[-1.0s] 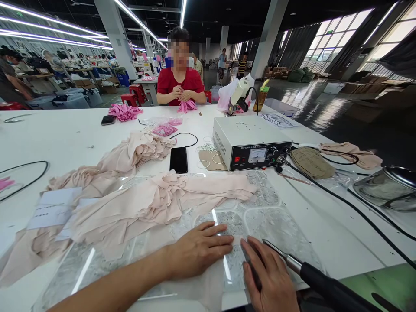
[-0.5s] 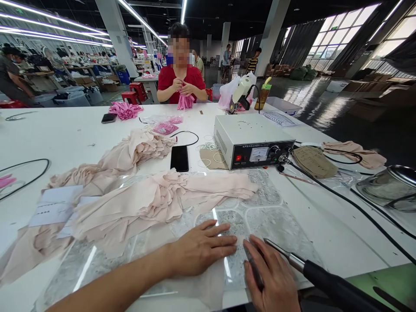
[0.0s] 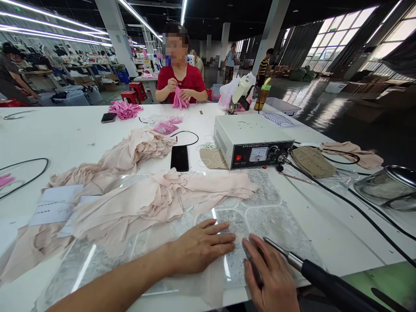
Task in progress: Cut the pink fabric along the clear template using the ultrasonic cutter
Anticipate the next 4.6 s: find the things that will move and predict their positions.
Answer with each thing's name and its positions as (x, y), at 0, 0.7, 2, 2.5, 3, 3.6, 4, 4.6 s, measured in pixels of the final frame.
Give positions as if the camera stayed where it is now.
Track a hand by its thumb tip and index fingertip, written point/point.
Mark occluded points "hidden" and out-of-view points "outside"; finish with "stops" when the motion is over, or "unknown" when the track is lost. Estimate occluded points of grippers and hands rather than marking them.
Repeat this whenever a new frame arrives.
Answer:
black-handled ultrasonic cutter: (342, 290) (342, 290) (342, 290) (342, 290) (343, 291) (336, 275) (332, 271) (334, 268)
right hand: (246, 262)/(244, 242) (247, 262)/(244, 242) (257, 268)/(251, 253) unknown

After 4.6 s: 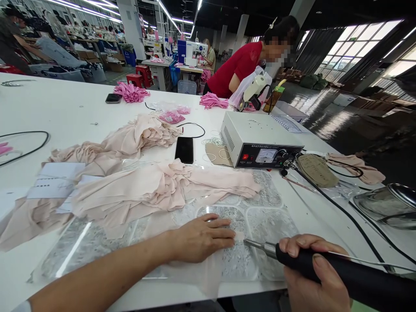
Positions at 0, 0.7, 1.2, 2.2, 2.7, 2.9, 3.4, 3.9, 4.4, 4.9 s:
black-handled ultrasonic cutter: (338, 274) (335, 266) (334, 270) (355, 272) (356, 272) (355, 272) (355, 272) (352, 273) (352, 272) (330, 263)
left hand: (222, 245)/(234, 246) (222, 245)/(233, 245) (224, 246)/(234, 244) (223, 247)/(233, 245) (223, 244)/(229, 246) (224, 246)/(230, 247) (224, 250)/(227, 250) (223, 247)/(228, 247) (223, 247)/(227, 247) (222, 247)/(224, 247)
right hand: (312, 253)/(316, 252) (306, 245)/(312, 244) (307, 246)/(310, 245) (307, 242)/(308, 240) (309, 241)/(308, 240) (309, 242)/(309, 242) (308, 242)/(309, 241) (304, 239)/(306, 240) (304, 240)/(307, 241) (289, 235)/(290, 233)

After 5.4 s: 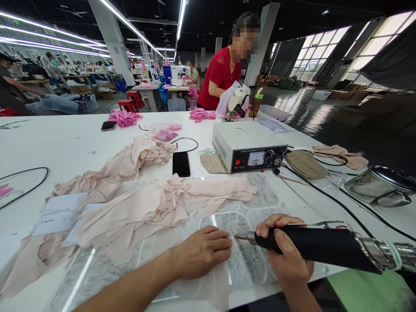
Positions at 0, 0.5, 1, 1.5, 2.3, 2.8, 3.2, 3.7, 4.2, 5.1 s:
black-handled ultrasonic cutter: (312, 245) (323, 255) (328, 256) (336, 254) (348, 262) (370, 272) (364, 272) (358, 270) (366, 277) (356, 272)
sheer pale pink fabric piece: (211, 276) (211, 276) (211, 276) (209, 272) (206, 256) (205, 248) (205, 242) (201, 242) (205, 244) (202, 244)
left hand: (229, 255)/(231, 255) (229, 255)/(232, 255) (229, 255)/(232, 255) (228, 254)/(234, 250) (220, 276)/(225, 263) (222, 264)/(230, 255) (217, 259)/(227, 255) (230, 272)/(237, 258) (245, 275)/(246, 253) (256, 288)/(245, 255)
right hand: (278, 228)/(280, 229) (287, 238)/(289, 237) (292, 237)/(294, 236) (294, 234)/(297, 234) (309, 241)/(310, 237) (321, 248)/(321, 244) (316, 251)/(317, 247) (310, 249)/(315, 245) (318, 257)/(321, 253) (320, 254)/(322, 250)

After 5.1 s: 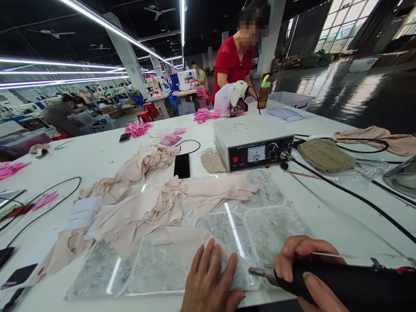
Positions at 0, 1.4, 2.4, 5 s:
black-handled ultrasonic cutter: (341, 286) (302, 261) (280, 249) hidden
left hand: (244, 292)/(235, 257) (250, 306)/(236, 260) (253, 304)/(234, 258) (246, 292)/(232, 259)
right hand: (301, 261)/(303, 257) (285, 246)/(284, 239) (265, 239)/(267, 238) unknown

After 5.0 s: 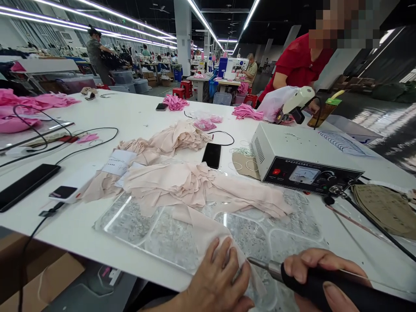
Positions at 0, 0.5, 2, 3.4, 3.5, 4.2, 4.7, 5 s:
black-handled ultrasonic cutter: hidden (329, 282) (317, 264) (328, 265) (327, 263) (336, 269) (336, 268) (353, 279)

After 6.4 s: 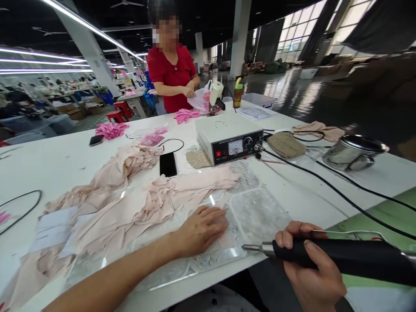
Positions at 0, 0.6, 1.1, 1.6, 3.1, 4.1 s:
black-handled ultrasonic cutter: (333, 256) (330, 259) (325, 259) (316, 260) (304, 255) (299, 252)
sheer pale pink fabric piece: (220, 237) (216, 239) (215, 241) (212, 228) stops
left hand: (222, 235)/(228, 227) (228, 227)/(226, 231) (225, 227)/(226, 231) (225, 243)/(228, 247) (225, 244)/(225, 244) (225, 245)/(225, 245)
right hand: (306, 242)/(309, 237) (302, 244)/(303, 239) (296, 242)/(296, 236) (296, 245)/(298, 239) (289, 239)/(289, 238) (285, 238)/(286, 239)

